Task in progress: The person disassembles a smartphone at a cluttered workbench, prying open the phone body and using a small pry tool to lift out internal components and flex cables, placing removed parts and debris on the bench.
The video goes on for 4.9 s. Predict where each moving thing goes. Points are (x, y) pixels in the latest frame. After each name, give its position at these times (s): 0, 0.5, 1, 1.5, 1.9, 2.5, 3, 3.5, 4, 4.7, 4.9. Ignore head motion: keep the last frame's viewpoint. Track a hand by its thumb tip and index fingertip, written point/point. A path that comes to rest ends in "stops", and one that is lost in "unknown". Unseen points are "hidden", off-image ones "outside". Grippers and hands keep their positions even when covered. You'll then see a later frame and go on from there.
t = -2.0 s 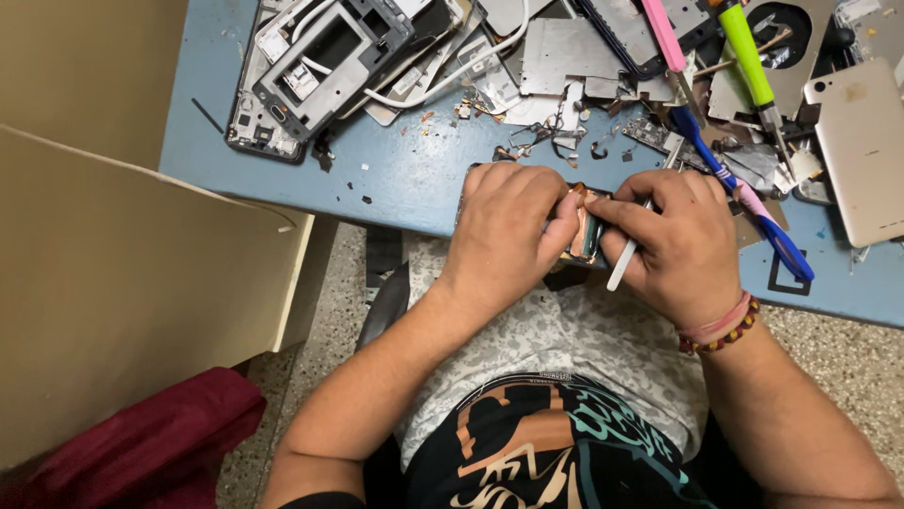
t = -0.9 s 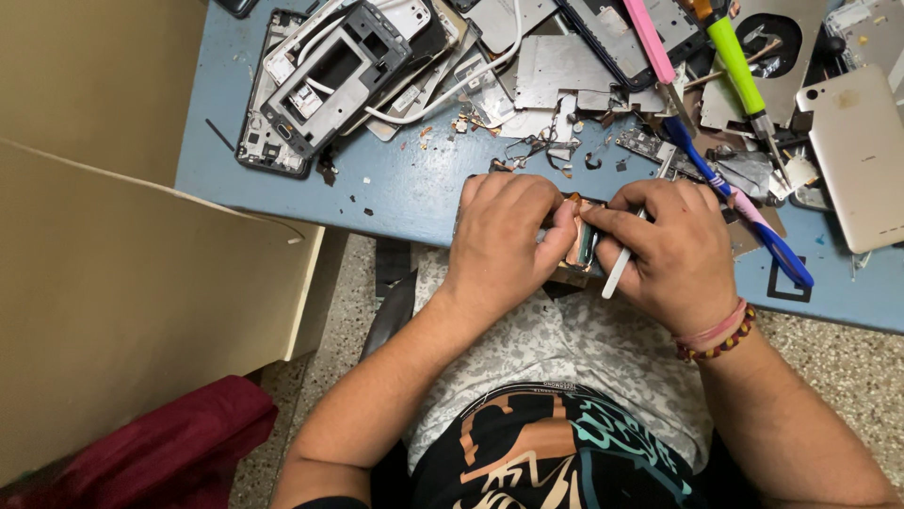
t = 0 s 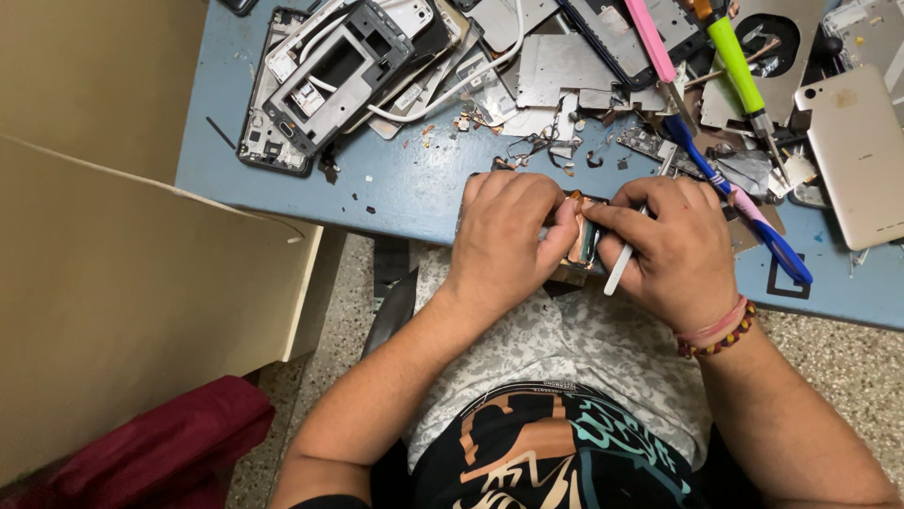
left hand: (573, 209)/(558, 211) (572, 209)/(557, 211) (574, 209)/(558, 212) (582, 218)/(563, 211) (577, 211)/(562, 204) (570, 208)/(555, 203) (571, 207)/(556, 204) (583, 238)/(574, 206) (586, 273)/(579, 217) (583, 273)/(573, 223) (578, 271)/(567, 226)

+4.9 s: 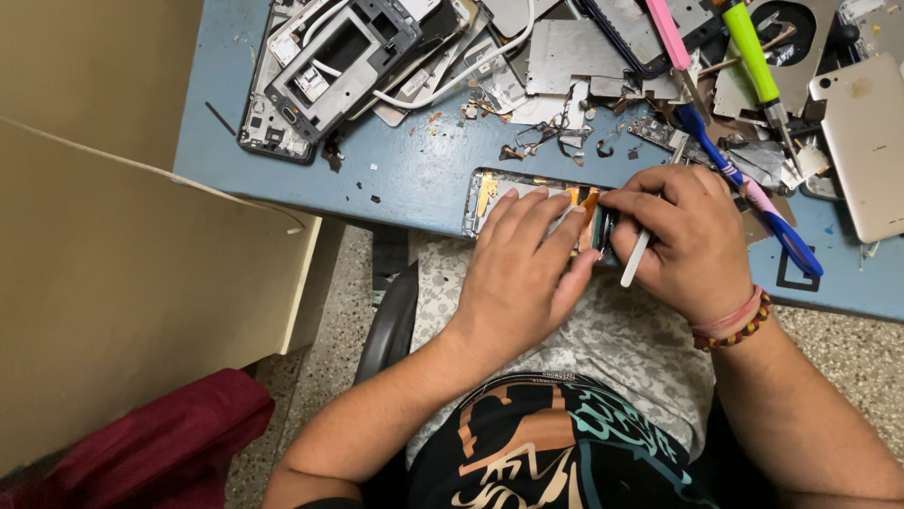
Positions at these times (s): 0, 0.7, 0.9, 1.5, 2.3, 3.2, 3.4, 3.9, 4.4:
opened smartphone body: (542, 218) (540, 218) (541, 218) (543, 214) (543, 209) (542, 207) (541, 209) (536, 208) (522, 199)
metal tweezers: (654, 212) (646, 213) (646, 213) (646, 214) (649, 209) (647, 209) (648, 210) (647, 217) (628, 222)
orange flex cable: (589, 204) (570, 201) (568, 200) (583, 202) (582, 194) (583, 192) (584, 196) (575, 207) (563, 206)
left hand: (589, 261)/(579, 215) (552, 223)/(542, 211) (547, 218)/(537, 207) (582, 225)/(558, 201) (578, 217)/(570, 187) (570, 214)/(562, 179) (577, 224)/(565, 178) (569, 264)/(552, 223) (567, 264)/(535, 198)
right hand: (622, 223)/(609, 200) (613, 235)/(587, 199) (610, 234)/(584, 200) (611, 236)/(590, 204) (615, 234)/(593, 201) (615, 232)/(593, 198) (614, 233)/(597, 200) (609, 241)/(598, 209) (583, 239)/(579, 209)

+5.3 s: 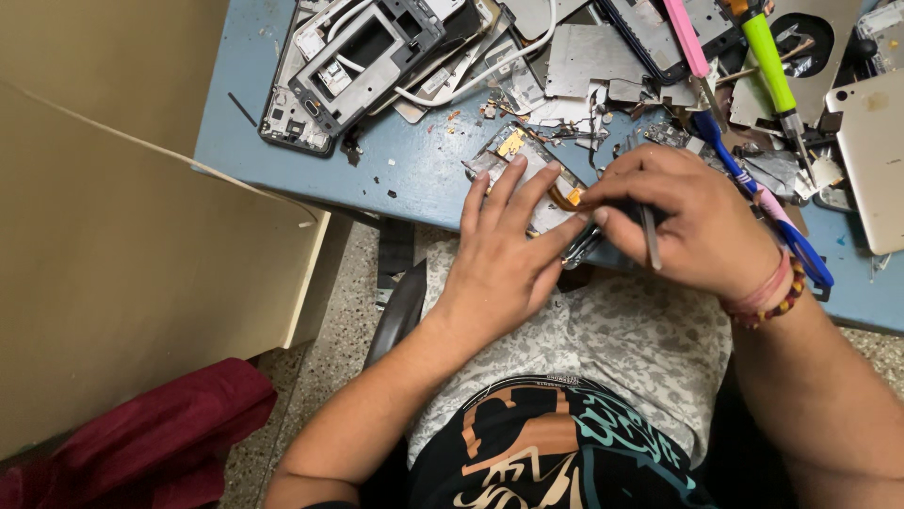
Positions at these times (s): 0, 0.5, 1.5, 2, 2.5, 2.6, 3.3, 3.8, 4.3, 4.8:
metal tweezers: (643, 208) (653, 182) (622, 183) (617, 180) (616, 178) (615, 178) (612, 178) (612, 178) (619, 173) (622, 177)
orange flex cable: (572, 204) (571, 199) (571, 196) (573, 187) (571, 183) (571, 181) (568, 179) (569, 177) (574, 171) (573, 187)
left hand: (558, 254)/(585, 218) (557, 257)/(585, 217) (557, 257)/(582, 222) (557, 255)/(583, 220) (557, 256)/(579, 219) (556, 253)/(581, 218) (555, 256)/(579, 219) (557, 254)/(581, 217) (558, 254)/(586, 208) (557, 250)/(585, 200)
right hand: (603, 221)/(592, 195) (613, 185)/(592, 172) (589, 199)/(584, 182) (585, 188)/(588, 172) (580, 184)/(586, 169) (579, 183)/(586, 167) (576, 181)/(584, 170) (578, 178)/(586, 168) (585, 178)/(590, 165) (591, 201)/(580, 177)

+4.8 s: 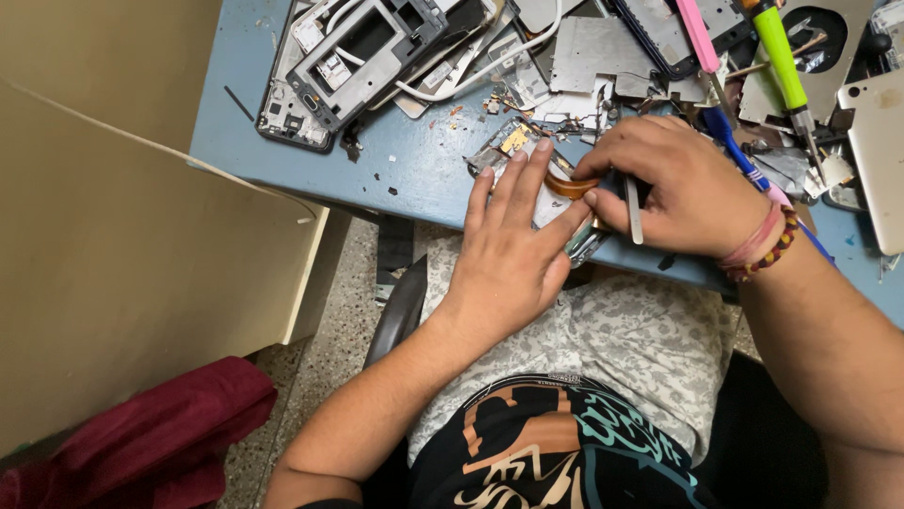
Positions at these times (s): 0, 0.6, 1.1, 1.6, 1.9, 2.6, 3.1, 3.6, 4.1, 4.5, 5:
metal tweezers: (629, 177) (618, 180) (614, 181) (612, 182) (612, 182) (613, 181) (618, 172) (642, 174) (705, 186) (689, 207) (708, 254)
orange flex cable: (578, 187) (576, 177) (573, 174) (572, 171) (572, 171) (573, 168) (572, 156) (594, 143) (630, 146) (628, 180) (628, 180)
right hand: (596, 201)/(586, 176) (583, 190)/(587, 172) (581, 186)/(585, 169) (576, 185)/(580, 169) (577, 185)/(581, 169) (580, 180)/(584, 170) (579, 172)/(586, 158) (600, 166)/(611, 147) (658, 188)/(656, 168) (662, 215)/(646, 180) (658, 252)/(664, 219)

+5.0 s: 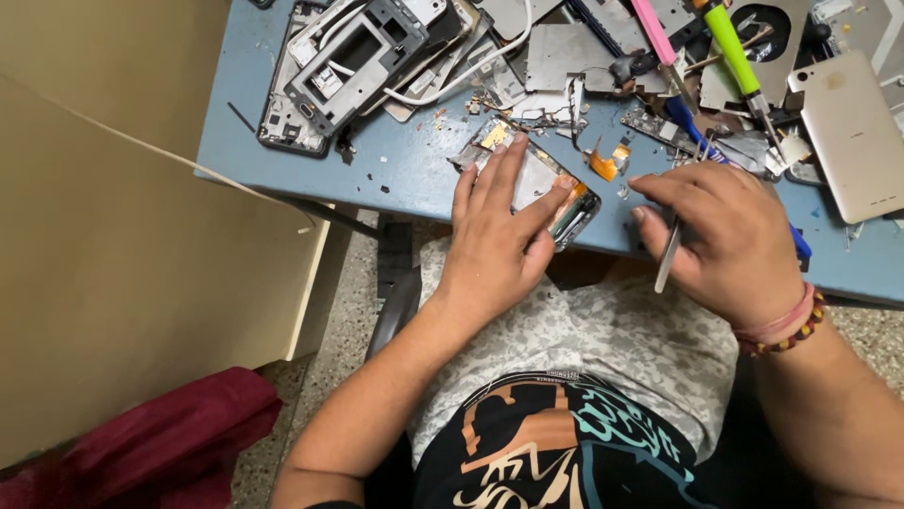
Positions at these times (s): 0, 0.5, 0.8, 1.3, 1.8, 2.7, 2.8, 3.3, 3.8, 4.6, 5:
opened smartphone body: (525, 182) (525, 179) (525, 177) (529, 173) stops
metal tweezers: (681, 215) (634, 215) (640, 218) (639, 215) (640, 216) (690, 222) (672, 225) (650, 234) (646, 235) (627, 247) (629, 248)
left hand: (544, 233)/(566, 187) (544, 232)/(567, 180) (544, 231)/(570, 179) (545, 223)/(577, 183) (582, 203)/(585, 152) (596, 216)/(573, 130) (595, 215)/(574, 128) (589, 213)/(574, 183) (591, 214)/(578, 199) stops
right hand: (636, 219)/(638, 186) (593, 240)/(589, 196) (586, 251)/(596, 219) (590, 235)/(603, 216) (594, 235)/(602, 212) (657, 207)/(667, 208) (633, 213)/(658, 208) (607, 222)/(634, 222) (604, 218)/(631, 224) (592, 222)/(617, 229) (595, 223)/(618, 234)

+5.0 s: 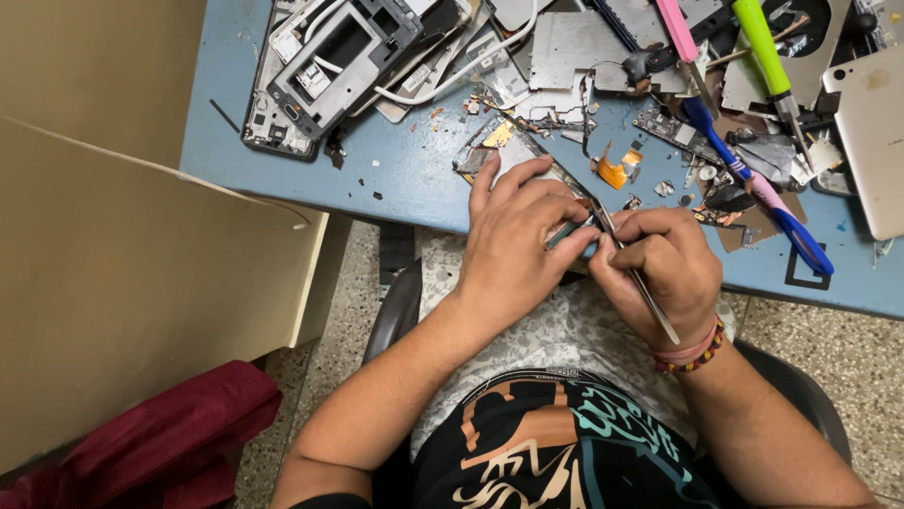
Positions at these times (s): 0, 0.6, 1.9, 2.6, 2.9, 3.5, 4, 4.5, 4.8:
metal tweezers: (633, 271) (634, 272) (619, 292) (626, 286) (621, 288) stops
left hand: (593, 233)/(579, 221) (591, 233)/(578, 222) (582, 205)/(582, 193) (570, 208)/(570, 197) (572, 210)/(570, 198) (567, 208)/(566, 199) (543, 220)/(567, 183) (569, 220)/(571, 204) (576, 226)/(583, 188)
right hand: (598, 242)/(622, 258) (596, 241)/(623, 257) (591, 271)/(605, 269) (591, 253)/(616, 258) (588, 249)/(609, 261) stops

